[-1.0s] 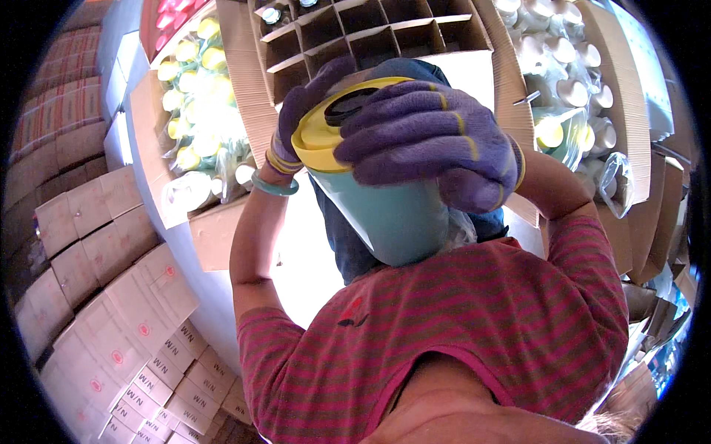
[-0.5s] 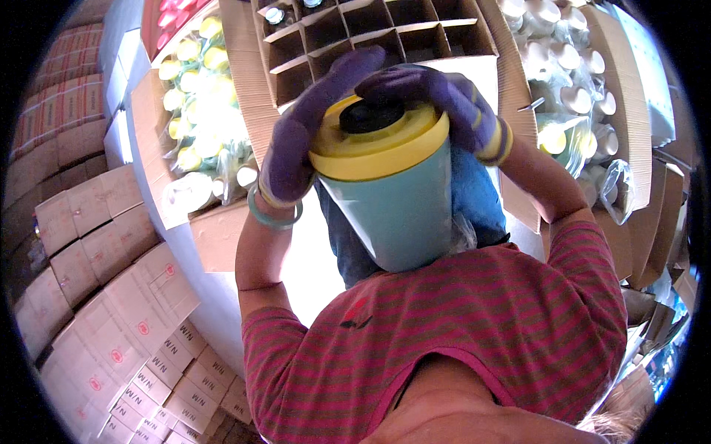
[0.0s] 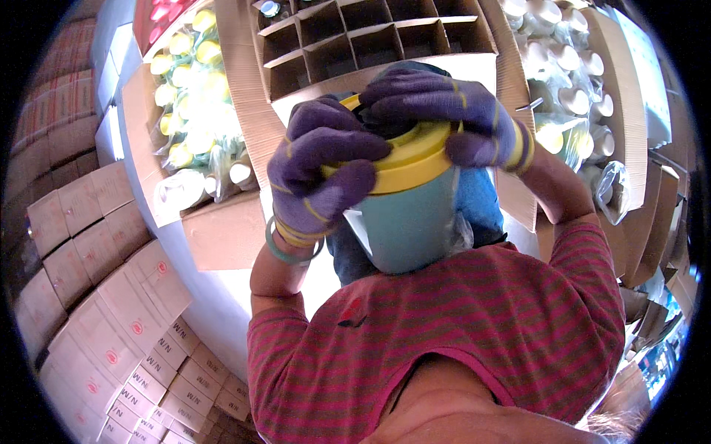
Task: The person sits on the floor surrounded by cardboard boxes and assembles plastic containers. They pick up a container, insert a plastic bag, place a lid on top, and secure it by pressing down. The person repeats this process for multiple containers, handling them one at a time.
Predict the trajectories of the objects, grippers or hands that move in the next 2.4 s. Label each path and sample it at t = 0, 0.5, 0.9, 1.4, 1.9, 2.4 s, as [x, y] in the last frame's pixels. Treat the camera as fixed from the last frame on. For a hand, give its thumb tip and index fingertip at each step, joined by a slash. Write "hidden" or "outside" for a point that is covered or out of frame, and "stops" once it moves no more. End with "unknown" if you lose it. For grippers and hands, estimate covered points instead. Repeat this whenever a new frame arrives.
teal plastic container: [402, 220] [390, 221] [401, 202] [381, 222] [382, 228] [390, 223]
yellow lid with black center cap: [391, 147] [380, 150] [391, 121] [369, 147] [370, 150] [377, 148]
left hand: [355, 171]/[370, 154] [344, 167]/[359, 146] [365, 137]/[377, 125] [302, 163]/[339, 163] [296, 154]/[334, 164] [281, 141]/[336, 163]
right hand: [423, 156]/[384, 112] [432, 177]/[381, 132] [463, 130]/[405, 101] [456, 182]/[391, 153] [445, 192]/[372, 135] [453, 208]/[380, 145]

